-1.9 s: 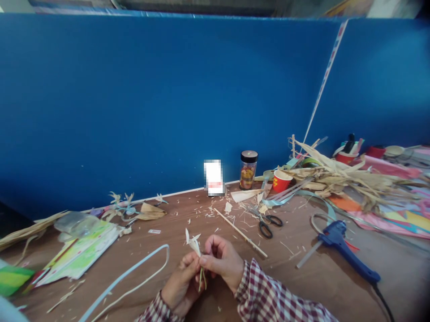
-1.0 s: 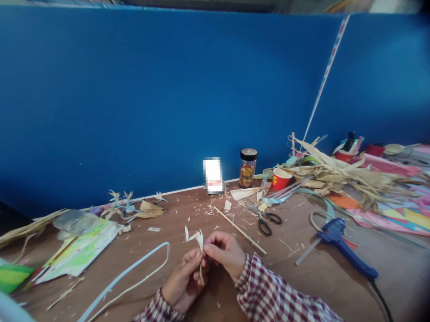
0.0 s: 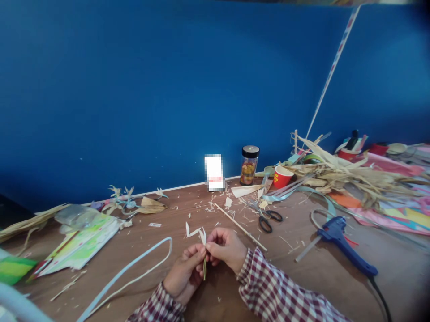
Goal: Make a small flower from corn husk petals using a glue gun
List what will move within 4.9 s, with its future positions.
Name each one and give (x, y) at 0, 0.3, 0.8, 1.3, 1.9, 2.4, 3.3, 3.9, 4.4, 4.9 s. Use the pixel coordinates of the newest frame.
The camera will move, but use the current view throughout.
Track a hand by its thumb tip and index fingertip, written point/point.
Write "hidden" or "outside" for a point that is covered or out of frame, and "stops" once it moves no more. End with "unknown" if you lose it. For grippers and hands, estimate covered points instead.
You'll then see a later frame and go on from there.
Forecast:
small corn husk flower on a stem: (204, 243) (204, 243) (199, 241) (200, 239) (198, 239) (202, 237) (197, 234) (193, 234) (197, 233) (199, 235)
blue hot glue gun: (341, 239) (341, 239) (341, 239) (341, 239) (341, 239) (341, 239) (341, 239) (341, 239) (346, 231) (351, 228)
left hand: (207, 248)/(208, 256) (208, 247)/(209, 255) (200, 242)/(198, 242) (202, 244)/(205, 240) (200, 244)/(200, 241) (204, 244)/(205, 241) (200, 241)/(201, 236) (197, 239)/(198, 235) (202, 242)/(202, 236) (203, 243)/(202, 235)
right hand: (204, 243)/(207, 244) (203, 243)/(208, 245) (204, 239)/(206, 246) (202, 244)/(208, 252) (202, 244)/(205, 247) (207, 241)/(206, 239) (208, 248)/(198, 240) (207, 254)/(193, 243) (335, 242)/(328, 232) (364, 246)/(357, 236)

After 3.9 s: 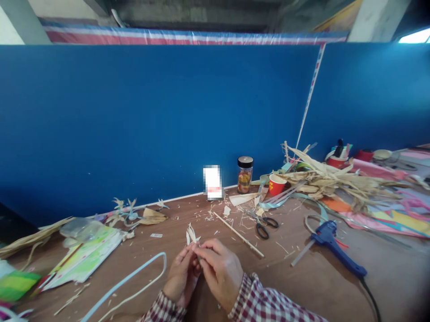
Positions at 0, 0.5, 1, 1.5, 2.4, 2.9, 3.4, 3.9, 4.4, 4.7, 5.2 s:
blue hot glue gun: (332, 242) (334, 233) (341, 231) (306, 231) (236, 252) stops
left hand: (198, 246)/(199, 242) (203, 249)/(203, 243) (203, 250)/(203, 243) (204, 251)/(204, 246) (201, 250)/(203, 251) stops
right hand: (207, 259)/(195, 249) (325, 244)/(318, 235) (353, 247)/(347, 238) (311, 246)/(308, 249) (245, 259)/(231, 262) (243, 260)/(232, 264) (241, 259)/(232, 265) (243, 260)/(233, 266) (241, 259)/(232, 266) stops

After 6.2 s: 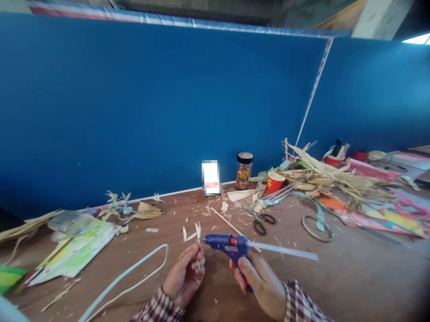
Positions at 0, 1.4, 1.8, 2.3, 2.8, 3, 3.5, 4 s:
small corn husk flower on a stem: (199, 240) (200, 241) (202, 242) (210, 244) (211, 247) (206, 241) (202, 239) (200, 241)
blue hot glue gun: (232, 248) (326, 234) (328, 237) stops
left hand: (199, 245)/(200, 248) (200, 249)/(201, 248) (202, 248)/(203, 251) (209, 250)/(209, 257) (211, 250)/(211, 261) (205, 246)/(206, 254) (204, 248)/(204, 244) (198, 244)/(197, 232)
right hand: (240, 257)/(232, 267) (331, 243)/(337, 237) (262, 235)/(259, 232) (214, 240)/(212, 231) (213, 247)/(209, 238) (212, 242)/(208, 231) (206, 246)/(205, 248) (206, 247)/(207, 250)

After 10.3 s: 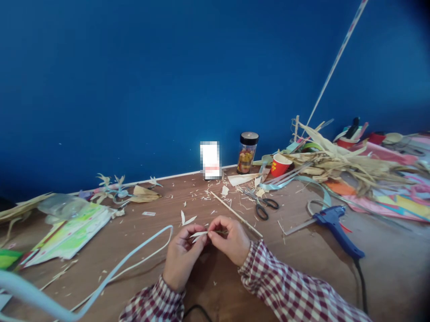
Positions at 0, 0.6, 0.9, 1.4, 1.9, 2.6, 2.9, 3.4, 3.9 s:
left hand: (205, 237)/(204, 230) (204, 236)/(199, 223) stops

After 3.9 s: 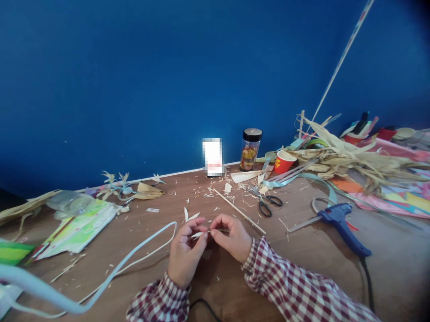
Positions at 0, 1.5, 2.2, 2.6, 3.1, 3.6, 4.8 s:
right hand: (211, 232)/(212, 231) (213, 232)/(213, 231) (212, 231)/(213, 231) (216, 223)/(214, 222) (220, 219)/(217, 221) (215, 228)/(211, 229) (214, 223)/(214, 228)

